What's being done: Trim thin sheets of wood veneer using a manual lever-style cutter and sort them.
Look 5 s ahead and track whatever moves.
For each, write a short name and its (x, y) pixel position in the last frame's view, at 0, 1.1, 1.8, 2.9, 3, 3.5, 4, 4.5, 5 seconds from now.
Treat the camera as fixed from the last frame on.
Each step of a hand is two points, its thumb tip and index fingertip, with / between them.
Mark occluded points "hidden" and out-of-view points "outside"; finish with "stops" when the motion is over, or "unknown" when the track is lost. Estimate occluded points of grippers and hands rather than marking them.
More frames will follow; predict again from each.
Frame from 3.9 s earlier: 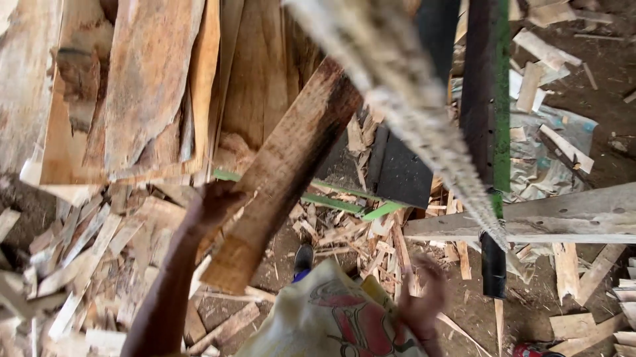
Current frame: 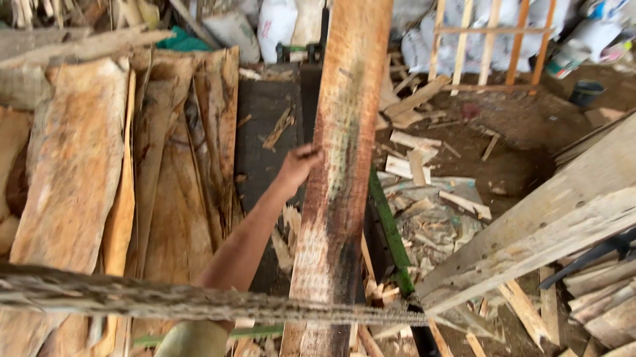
orange-tan veneer sheet with tapered end: (68, 188) (68, 188) (68, 188) outside outside outside (97, 150) (200, 130) (263, 83)
left hand: (320, 153)/(322, 152) (258, 297)/(263, 286) (122, 277)/(92, 272) (67, 275)/(59, 266) (55, 273)/(52, 264) (121, 252)/(131, 237) (177, 227)/(173, 191) (169, 192)/(146, 180) (169, 200)/(144, 186)

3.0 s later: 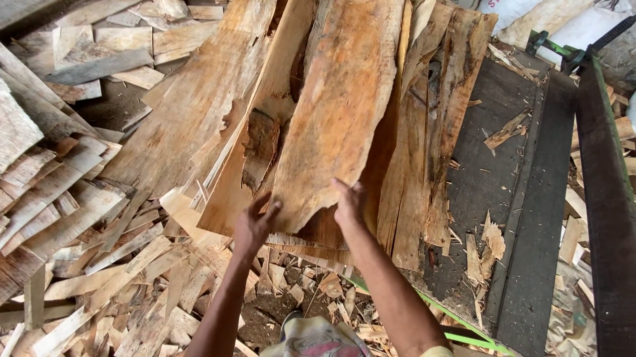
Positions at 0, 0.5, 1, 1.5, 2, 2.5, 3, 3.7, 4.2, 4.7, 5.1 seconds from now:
orange-tan veneer sheet with tapered end: (338, 99) (360, 143) (437, 154) (454, 157) (533, 142) (462, 185) (532, 236) (458, 231) (502, 251) (577, 300) (584, 281)
left hand: (283, 206)/(274, 192) (330, 219)/(335, 207) (438, 253)/(427, 207) (372, 184)/(355, 160) (367, 191)/(351, 165) (365, 195)/(352, 168) (359, 192)/(349, 167) (369, 196)/(359, 170) (405, 306)/(398, 292) (470, 336)/(459, 308) (472, 351)/(474, 350)
right hand: (334, 181)/(349, 183) (380, 242)/(415, 229) (444, 209)/(453, 206) (485, 231)/(493, 228) (627, 219)/(627, 217) (594, 270)/(598, 265) (499, 319)/(507, 314) (439, 324)/(456, 319) (465, 337)/(479, 329) outside outside

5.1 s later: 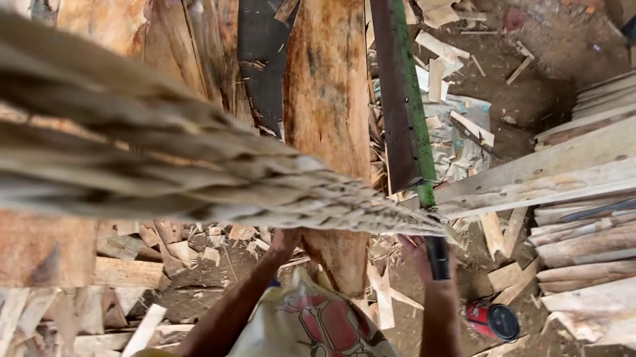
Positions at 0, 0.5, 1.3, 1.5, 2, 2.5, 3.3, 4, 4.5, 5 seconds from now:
orange-tan veneer sheet with tapered end: (328, 119) (350, 105) (353, 87) (357, 93) (317, 97) (314, 90) (334, 91) (333, 97) (342, 89) (346, 97)
green cutter lever with blade and black handle: (402, 89) (407, 93) (414, 95) (396, 105) (393, 97) (395, 87) (394, 87) (398, 82) (398, 86) (404, 93)
left hand: (309, 220)/(311, 219) (330, 185)/(329, 185) (335, 154)/(333, 151) (333, 161)/(334, 158) (287, 167)/(274, 150) (329, 199)/(316, 175) (295, 187)/(296, 181) (300, 176)/(300, 159) (307, 177)/(303, 147) (316, 168)/(306, 147)
right hand: (433, 224)/(416, 213) (426, 239)/(427, 217) (430, 221)/(435, 206) (395, 242)/(399, 232) (401, 238)/(406, 228) (402, 238)/(405, 230) (401, 236)/(409, 229) (406, 232)/(411, 224) (410, 235)/(411, 224) (414, 231)/(413, 227)

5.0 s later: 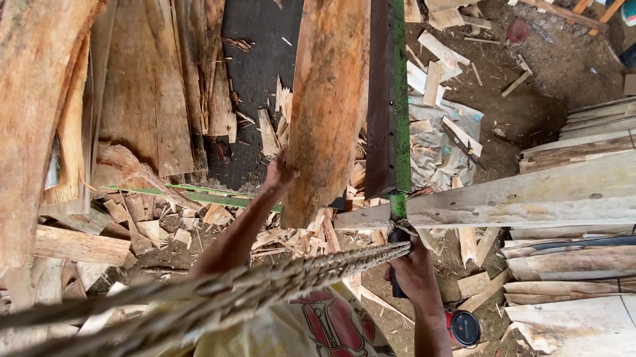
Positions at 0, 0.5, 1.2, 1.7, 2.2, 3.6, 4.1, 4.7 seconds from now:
orange-tan veneer sheet with tapered end: (330, 94) (337, 102) (334, 93) (312, 88) (310, 88) (163, 88) (156, 102) (171, 86)
green cutter lever with blade and black handle: (390, 94) (390, 109) (380, 102) (383, 85) (378, 73) (380, 96) (376, 91) (398, 84)
left hand: (295, 167)/(286, 144) (302, 170)/(296, 139) (298, 167)/(297, 136) (280, 168)/(287, 161) (286, 172)/(295, 172) (245, 129)/(235, 125) (241, 133)/(227, 132) (256, 130)/(246, 125)
right hand: (385, 244)/(386, 238) (376, 243)/(380, 236) (375, 238)/(370, 232) (379, 244)/(376, 238) (311, 233)/(301, 237) (366, 226)/(376, 208) (375, 211)/(376, 202) (392, 218)/(400, 195)

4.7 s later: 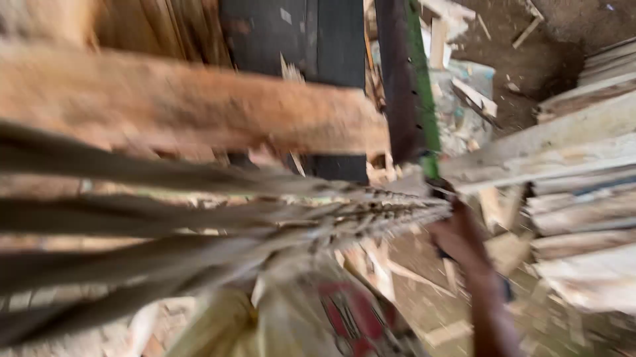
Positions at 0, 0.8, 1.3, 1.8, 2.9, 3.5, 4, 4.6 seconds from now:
orange-tan veneer sheet with tapered end: (174, 107) (157, 120) (163, 121) (115, 131) (148, 156) outside hidden hidden
reddish veneer sheet with curved bark edge: (45, 159) (45, 159) (45, 159) (45, 159) (45, 159) (45, 159) (45, 159) outside
green cutter lever with blade and black handle: (407, 74) (387, 67) (366, 78) (369, 50) (349, 29) stops
left hand: (265, 138)/(253, 134) (267, 148)/(253, 141) (255, 140)/(253, 140) (246, 176)/(241, 178) (230, 212)/(233, 209) outside outside/(23, 285) (95, 302)/(117, 289)
right hand: (420, 214)/(424, 189) (404, 195)/(409, 175) (368, 200)/(379, 191) (397, 188)/(393, 182) (335, 224)/(341, 204) (83, 278)/(88, 240) (95, 312)/(101, 294) (132, 261)/(151, 236)

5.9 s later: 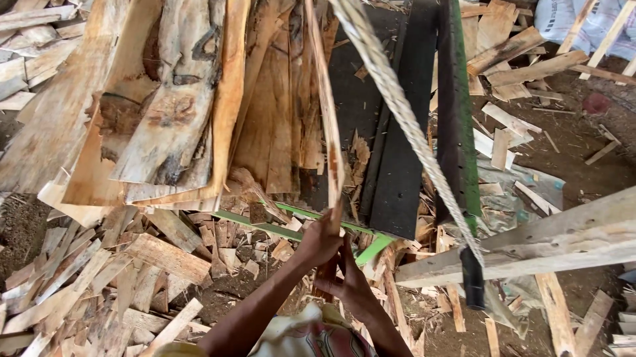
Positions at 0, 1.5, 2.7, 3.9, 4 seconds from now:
reddish veneer sheet with curved bark edge: (328, 124) (403, 176) (424, 149) (410, 147) (411, 149)
green cutter lever with blade and black handle: (456, 119) (456, 119) (471, 148) (441, 154) (445, 152)
left hand: (340, 235)/(337, 211) (334, 275)/(340, 273) (382, 240)/(381, 231) (371, 228)/(366, 223) (368, 230)/(364, 218)
right hand: (320, 280)/(344, 235) (435, 316)/(443, 305) (476, 312)/(486, 296) (434, 314)/(438, 301) (441, 312)/(446, 297)

